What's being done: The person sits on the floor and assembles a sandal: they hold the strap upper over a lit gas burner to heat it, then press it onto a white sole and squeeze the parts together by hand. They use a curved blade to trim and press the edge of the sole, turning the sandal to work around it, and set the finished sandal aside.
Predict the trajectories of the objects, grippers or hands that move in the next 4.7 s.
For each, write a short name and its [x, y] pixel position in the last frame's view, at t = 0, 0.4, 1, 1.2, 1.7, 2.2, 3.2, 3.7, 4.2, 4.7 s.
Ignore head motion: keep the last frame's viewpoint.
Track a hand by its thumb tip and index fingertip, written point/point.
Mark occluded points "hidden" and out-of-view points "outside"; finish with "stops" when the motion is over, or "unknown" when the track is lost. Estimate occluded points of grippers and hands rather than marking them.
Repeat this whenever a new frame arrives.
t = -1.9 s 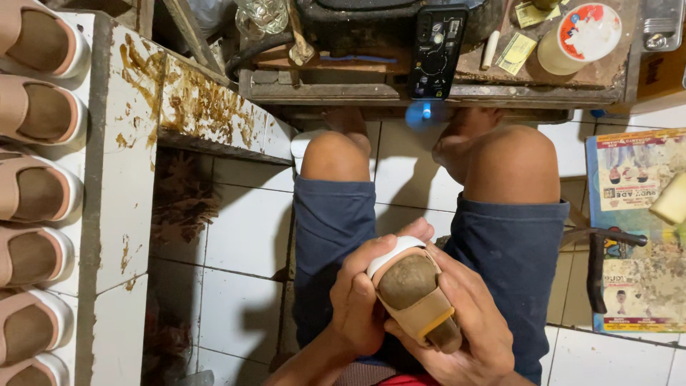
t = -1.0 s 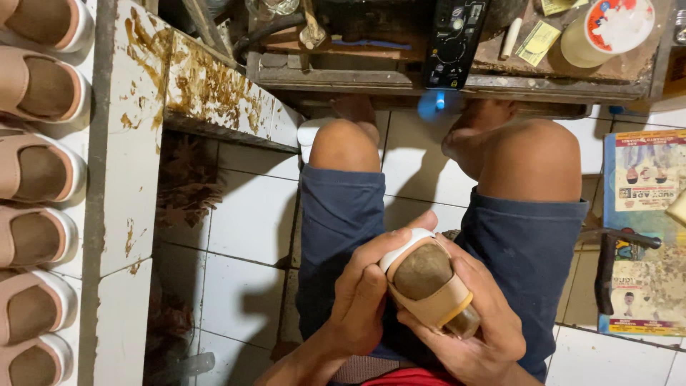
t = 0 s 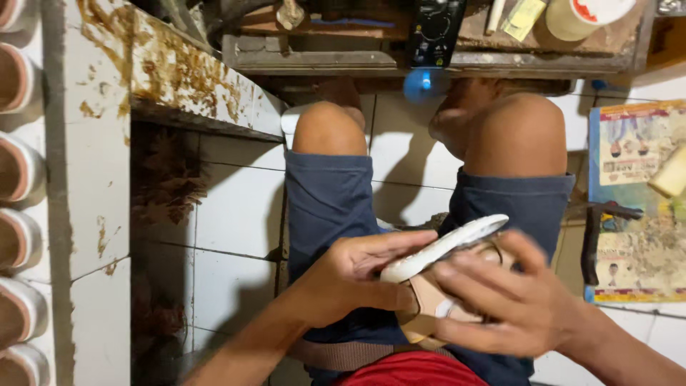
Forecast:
beige sandal with white sole on a last: [445, 281] [473, 340] [447, 338] [447, 336] [443, 341] [440, 345] [399, 253] [407, 226] [407, 215] [435, 183]
left hand: [407, 301]/[430, 236] [442, 354]/[467, 286] [412, 286]/[438, 293] [409, 289]/[438, 293] [401, 301]/[427, 318] [397, 307]/[427, 304] [391, 241]/[392, 201] [430, 238]/[378, 161] [426, 242]/[364, 164] [455, 222]/[413, 118]
right hand: [460, 301]/[455, 290] [496, 342]/[496, 291] [461, 331]/[465, 286] [464, 329]/[468, 284] [450, 339]/[461, 293] [445, 342]/[460, 292] [459, 297]/[462, 236] [454, 265]/[466, 201] [455, 268]/[466, 204] [423, 255]/[475, 190]

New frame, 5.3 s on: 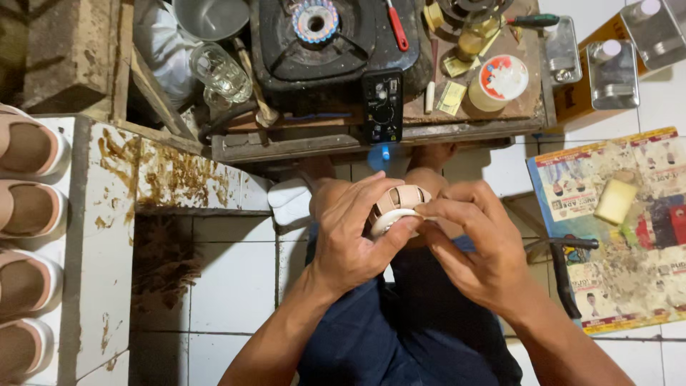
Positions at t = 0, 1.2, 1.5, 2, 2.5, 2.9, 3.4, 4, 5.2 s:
beige sandal with white sole on a last: [399, 211] [391, 298] [442, 320] [418, 308] [404, 288] [403, 285] [405, 283] [400, 278] [423, 311]
dark curved-blade cobbler's tool: [561, 268] [561, 268] [561, 268] [553, 277] [510, 258] [518, 280] [531, 322] [522, 330] [520, 267]
left hand: [417, 220]/[400, 185] [412, 328]/[392, 259] [477, 378]/[436, 266] [421, 309]/[420, 249] [397, 286]/[411, 249] [390, 280]/[409, 244] [376, 258]/[398, 232] [356, 247]/[373, 227] [441, 338]/[421, 291]
right hand: [426, 231]/[428, 204] [424, 318]/[422, 274] [512, 253]/[520, 223] [530, 246]/[538, 229] [458, 269]/[442, 256] [465, 295]/[446, 278] [485, 329]/[462, 310] [494, 334]/[469, 305] [475, 299]/[449, 287]

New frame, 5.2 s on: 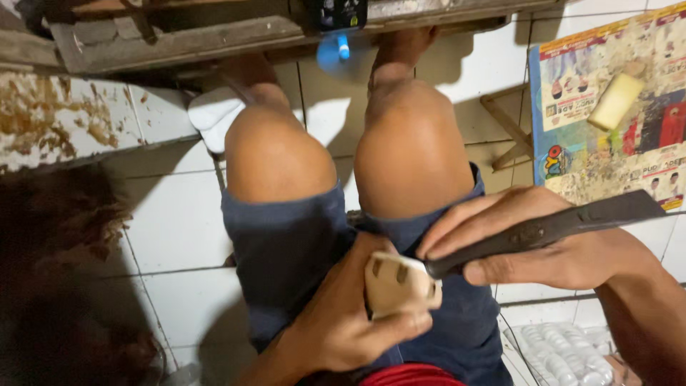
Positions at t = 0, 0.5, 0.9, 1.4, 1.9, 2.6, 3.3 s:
beige sandal with white sole on a last: [401, 287] [388, 290] [382, 285] [381, 279] [377, 267] [375, 269] [379, 272]
dark curved-blade cobbler's tool: [533, 234] [516, 209] [519, 270] [524, 288] [520, 308] [507, 265] [505, 232]
left hand: [425, 322]/[399, 260] [397, 293]/[397, 249] [371, 257]/[394, 242] [367, 251]/[390, 235] [364, 241]/[387, 226] [372, 252]/[389, 233] [382, 259]/[399, 239]
right hand: [471, 278]/[437, 261] [476, 265]/[438, 245] [465, 295]/[444, 268] [473, 304]/[443, 281] [460, 311]/[442, 284] [455, 289]/[429, 269] [477, 253]/[445, 236]

